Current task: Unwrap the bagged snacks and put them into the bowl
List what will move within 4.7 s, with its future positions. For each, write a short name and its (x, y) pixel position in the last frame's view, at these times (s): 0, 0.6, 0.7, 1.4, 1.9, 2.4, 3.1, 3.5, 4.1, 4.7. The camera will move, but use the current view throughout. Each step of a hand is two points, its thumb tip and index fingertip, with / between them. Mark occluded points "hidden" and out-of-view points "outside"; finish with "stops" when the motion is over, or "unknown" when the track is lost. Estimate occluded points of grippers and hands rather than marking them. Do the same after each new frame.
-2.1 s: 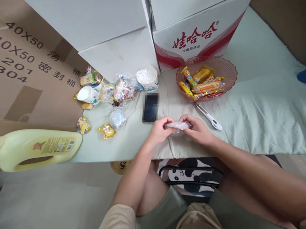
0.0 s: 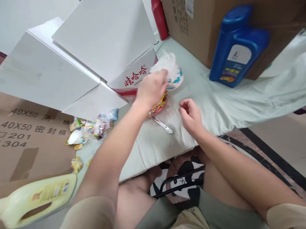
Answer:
paper cup stuffed with plastic wrap: (168, 71) (192, 81) (183, 68) hidden hidden hidden hidden hidden hidden hidden
white paper cup with teal pattern: (76, 137) (76, 137) (76, 137) (76, 137) (78, 141) (111, 106) (127, 110) stops
blue snack packet: (113, 115) (113, 115) (113, 115) (113, 115) (113, 115) (113, 115) (114, 118) (104, 117) (132, 139) (140, 133)
left hand: (164, 84)/(164, 79) (162, 130)/(166, 128) (157, 137)/(161, 136) (127, 152)/(130, 153) (121, 156)/(125, 152) (124, 153)/(128, 154) (125, 151)/(128, 150) (120, 147)/(123, 148) (133, 139)/(134, 135) (140, 134)/(137, 127)
right hand: (178, 111)/(177, 109) (189, 96)/(194, 100) (184, 98)/(189, 90) (108, 146)/(107, 144) (82, 151)/(84, 150) (110, 121)/(114, 119) (117, 123)/(111, 116) (106, 120)/(106, 115) (156, 134)/(155, 128) (157, 133)/(157, 129)

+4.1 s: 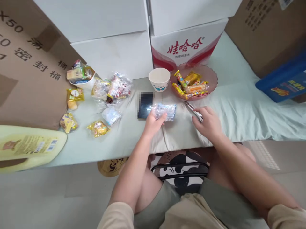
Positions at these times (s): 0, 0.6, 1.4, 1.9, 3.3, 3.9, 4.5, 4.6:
blue snack packet: (165, 113) (171, 110) (170, 108) (170, 112) (174, 123) (176, 123) (179, 116) (180, 115)
clear plastic wrap sheet: hidden hidden hidden hidden (175, 126) (168, 130) (167, 126) (166, 126)
white utility knife: (194, 111) (196, 109) (181, 114) (197, 106) (213, 106) stops
left hand: (167, 112)/(163, 110) (170, 112)/(165, 103) (170, 115)/(166, 103) (168, 111)/(163, 105) (162, 126)/(161, 123) (167, 111)/(162, 117) (159, 113)/(156, 115) (157, 112)/(154, 115)
right hand: (191, 117)/(190, 111) (196, 116)/(193, 113) (185, 119)/(180, 121) (199, 111)/(197, 108) (181, 131)/(177, 130) (179, 130)/(172, 120) (183, 117)/(181, 120) (184, 116)/(183, 120)

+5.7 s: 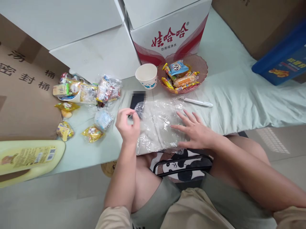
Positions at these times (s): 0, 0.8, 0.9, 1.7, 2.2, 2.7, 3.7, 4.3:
clear plastic wrap sheet: (160, 124) (167, 124) (168, 126) (162, 117) (164, 117) (163, 117) (164, 133) (166, 128)
left hand: (139, 114)/(137, 114) (150, 120)/(153, 118) (150, 119)/(152, 120) (141, 113)/(136, 107) (138, 115)/(137, 107) (142, 118)/(139, 108) (143, 116)/(145, 110) (147, 118)/(137, 98)
right hand: (178, 141)/(171, 126) (186, 115)/(185, 117) (188, 117)/(188, 117) (182, 114)/(183, 104) (183, 110)/(186, 102) (184, 108)/(185, 102) (174, 118)/(176, 119) (168, 126)/(165, 117)

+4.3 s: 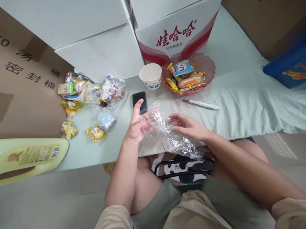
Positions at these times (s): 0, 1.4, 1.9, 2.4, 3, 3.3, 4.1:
clear plastic wrap sheet: (170, 130) (168, 123) (164, 115) (167, 123) (168, 125) (169, 128) (170, 132)
left hand: (151, 120)/(141, 98) (163, 121)/(160, 112) (161, 121)/(162, 115) (161, 122)/(161, 117) (162, 122)/(161, 118) (162, 122)/(161, 119) (158, 117)/(159, 123)
right hand: (172, 128)/(169, 119) (173, 121)/(175, 125) (175, 120)/(169, 111) (175, 120)/(175, 124) (175, 121)/(174, 123) (175, 121)/(174, 124) (177, 123)/(176, 119)

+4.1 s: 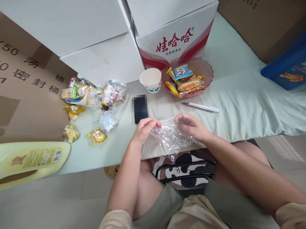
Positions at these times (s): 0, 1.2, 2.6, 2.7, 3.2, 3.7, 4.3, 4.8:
clear plastic wrap sheet: (171, 135) (169, 129) (170, 120) (173, 121) (167, 124) (168, 115) (139, 91) hidden
left hand: (158, 120)/(159, 126) (165, 123)/(160, 113) (160, 120)/(157, 116) (169, 128)/(166, 117) (165, 122)/(158, 119) (169, 116)/(160, 111) (141, 90)/(131, 93) unknown
right hand: (177, 126)/(176, 122) (176, 125)/(180, 126) (177, 123)/(179, 116) (174, 126)/(178, 126) (173, 128)/(174, 125) (176, 115)/(176, 115) (169, 127)/(167, 130) (170, 126)/(168, 129)

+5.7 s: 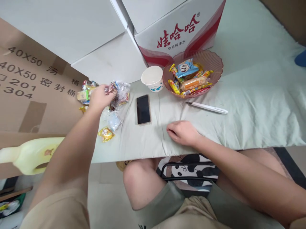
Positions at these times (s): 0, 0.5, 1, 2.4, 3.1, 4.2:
white utility knife: (208, 107) (208, 107) (208, 107) (201, 105) (178, 118) (179, 120)
wrapped red and yellow snack bundle: (111, 92) (171, 121) (175, 122) (169, 119) (162, 119) (164, 118)
left hand: (114, 95)/(111, 90) (166, 119)/(171, 118) (168, 119)/(173, 120) (175, 125)/(163, 116) (171, 122)/(159, 116) (174, 123)/(161, 115)
right hand: (169, 131)/(170, 134) (175, 122)/(170, 114) (172, 118)/(173, 109) (202, 111)/(201, 108) (183, 121)/(179, 123) (185, 123)/(179, 123)

